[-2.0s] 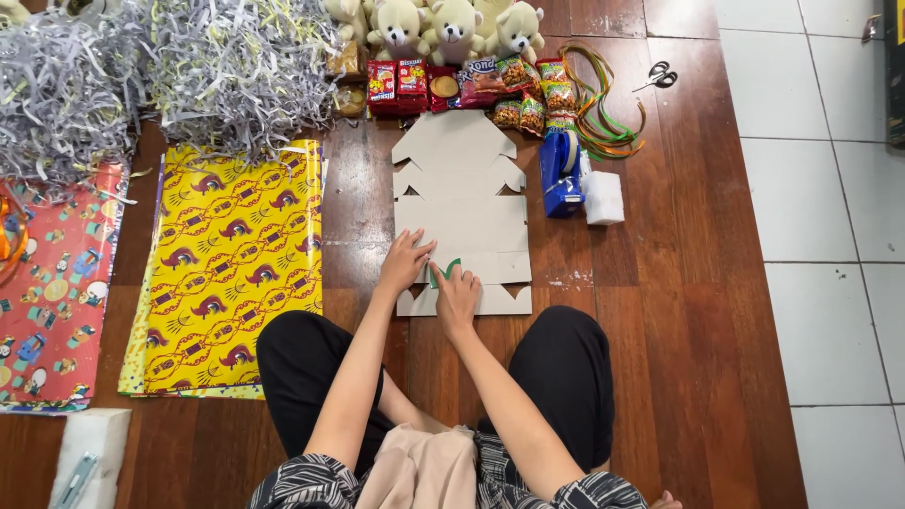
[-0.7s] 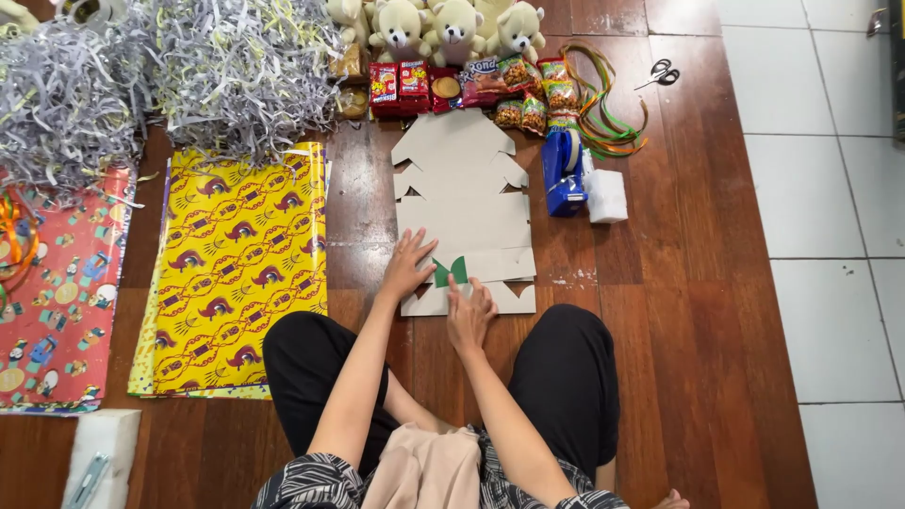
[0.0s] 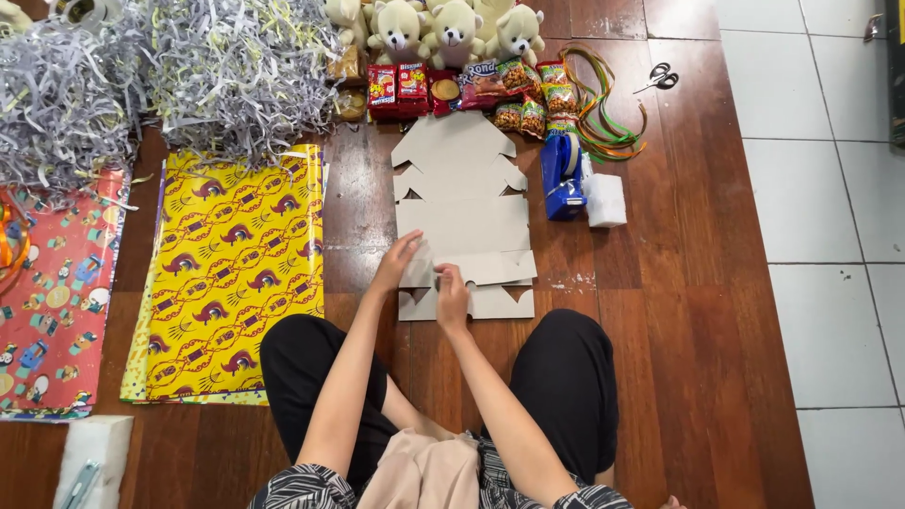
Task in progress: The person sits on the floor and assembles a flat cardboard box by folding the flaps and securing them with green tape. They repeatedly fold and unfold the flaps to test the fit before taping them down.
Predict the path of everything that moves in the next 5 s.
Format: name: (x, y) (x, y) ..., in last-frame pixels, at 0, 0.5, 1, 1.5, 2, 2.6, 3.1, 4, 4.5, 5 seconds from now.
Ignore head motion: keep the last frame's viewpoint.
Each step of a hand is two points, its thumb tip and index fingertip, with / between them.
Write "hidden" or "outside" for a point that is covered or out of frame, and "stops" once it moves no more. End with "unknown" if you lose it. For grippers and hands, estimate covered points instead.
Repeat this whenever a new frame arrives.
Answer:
left hand: (416, 241)/(424, 231) (443, 245)/(436, 228) (459, 264)/(450, 236) (460, 268)/(453, 239) (457, 265)/(451, 236) (458, 266)/(453, 236) (489, 278)/(496, 250) (491, 277)/(505, 252) (492, 280)/(488, 251) (494, 269)/(493, 243)
right hand: (450, 266)/(434, 268) (425, 303)/(426, 305) (523, 262)/(531, 250) (517, 252)/(530, 249) (522, 237)/(534, 223) (504, 230)/(529, 219) (516, 242)/(529, 233) (526, 227)/(515, 235) (498, 245)/(502, 232) (492, 256)/(493, 239)

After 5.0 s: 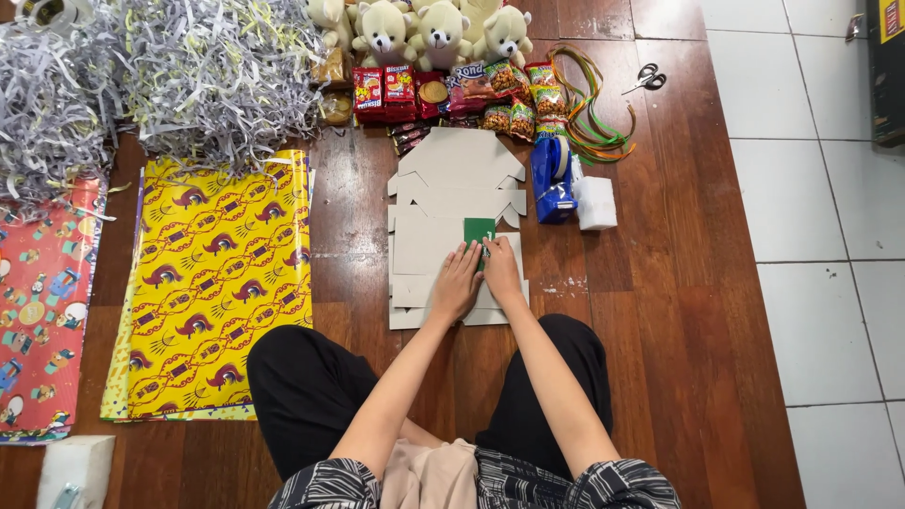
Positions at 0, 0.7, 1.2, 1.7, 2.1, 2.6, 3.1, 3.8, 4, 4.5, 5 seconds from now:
right hand: (482, 258)/(482, 241) (490, 234)/(496, 238) (495, 213)/(501, 215) (489, 241)/(500, 244) (487, 260)/(497, 262) (490, 267)/(488, 269) (490, 238)/(485, 240) (482, 292)/(485, 263) (478, 291)/(485, 260) (464, 248)/(482, 222) (473, 305)/(483, 286)

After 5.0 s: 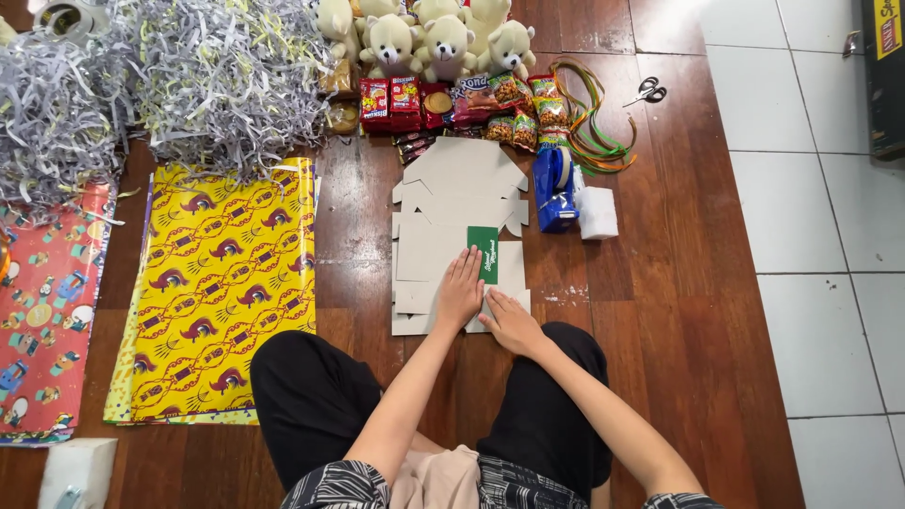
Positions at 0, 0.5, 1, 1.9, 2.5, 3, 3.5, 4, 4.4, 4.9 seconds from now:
left hand: (483, 279)/(480, 251) (483, 279)/(482, 251) (483, 280)/(482, 252) (483, 279)/(481, 251) (478, 281)/(471, 249) (492, 296)/(491, 267) (438, 268)/(441, 259) (421, 259)/(389, 237) (421, 260)/(394, 241) (421, 241)/(410, 233)
right hand: (475, 315)/(485, 297) (470, 292)/(492, 267) (484, 261)/(493, 243) (477, 271)/(495, 245) (474, 290)/(471, 275) (451, 263)/(468, 241) (471, 265)/(494, 240) stops

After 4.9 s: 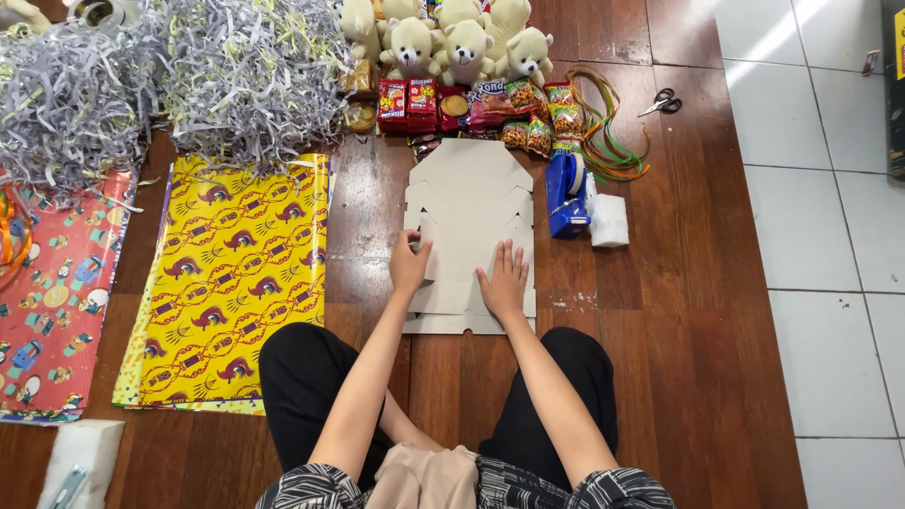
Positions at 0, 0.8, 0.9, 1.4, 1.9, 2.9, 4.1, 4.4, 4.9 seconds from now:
left hand: (431, 244)/(420, 236) (424, 255)/(411, 243) (428, 256)/(410, 242) (424, 255)/(412, 244) (439, 254)/(446, 245) (448, 290)/(438, 269) (454, 304)/(440, 275) stops
right hand: (477, 267)/(500, 244) (476, 268)/(497, 242) (476, 268)/(498, 241) (432, 270)/(434, 243) (445, 271)/(439, 248) (445, 269)/(446, 243) (420, 235)/(431, 226) (421, 257)/(429, 245) (444, 290)/(438, 275)

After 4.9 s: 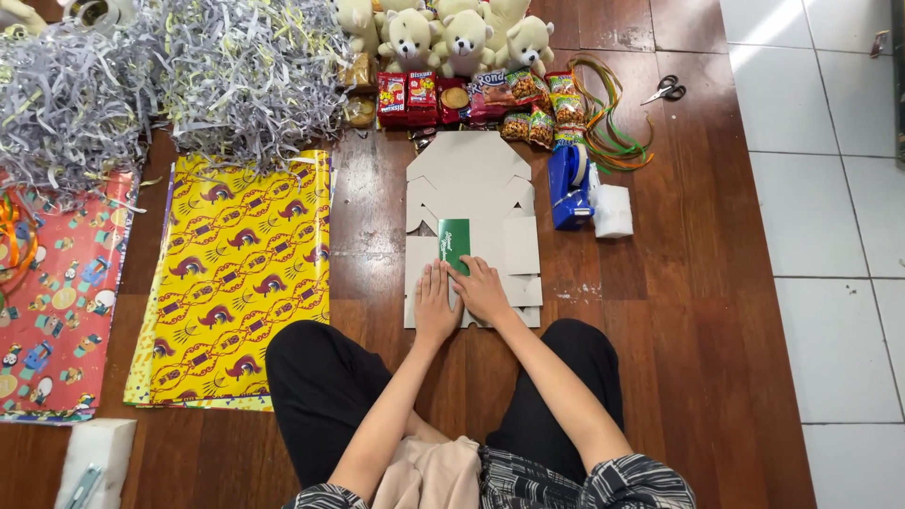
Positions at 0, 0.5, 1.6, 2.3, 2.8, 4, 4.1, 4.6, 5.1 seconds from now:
left hand: (462, 297)/(444, 264) (464, 294)/(451, 264) (439, 278)/(442, 268) (439, 224)/(431, 218) (439, 219)/(434, 213) (480, 277)/(437, 233) (456, 262)/(438, 234) (415, 256)/(416, 257) (417, 256)/(417, 253)
right hand: (451, 284)/(445, 269) (469, 259)/(456, 244) (449, 236)/(438, 219) (450, 251)/(440, 229) (446, 269)/(437, 252) (513, 256)/(536, 245) (514, 259)/(534, 245) (516, 248)/(538, 233) (523, 207)/(532, 198)

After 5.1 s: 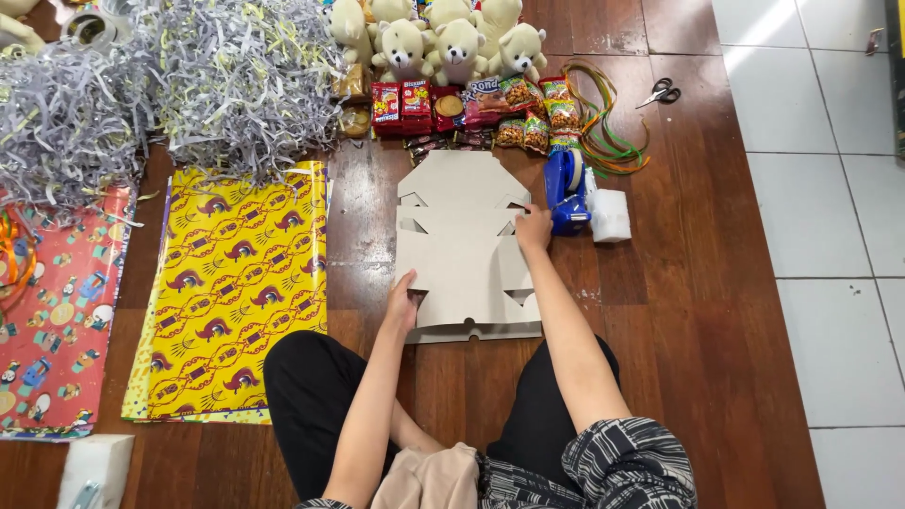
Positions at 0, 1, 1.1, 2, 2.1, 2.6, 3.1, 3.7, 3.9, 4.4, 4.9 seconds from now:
left hand: (412, 266)/(413, 264) (471, 290)/(474, 267) (471, 291)/(474, 268) (504, 271)/(497, 240) (502, 272)/(496, 239) (492, 275)/(488, 242) (485, 271)/(472, 244) (485, 267)/(474, 233) stops
right hand: (518, 215)/(526, 206) (510, 224)/(526, 216) (513, 225)/(526, 216) (515, 224)/(517, 212) (513, 221)/(514, 210) (499, 237)/(502, 223) (493, 250)/(486, 229) (488, 213)/(490, 212) (487, 212)/(492, 217) (487, 228)/(495, 233) (489, 241)/(494, 246)

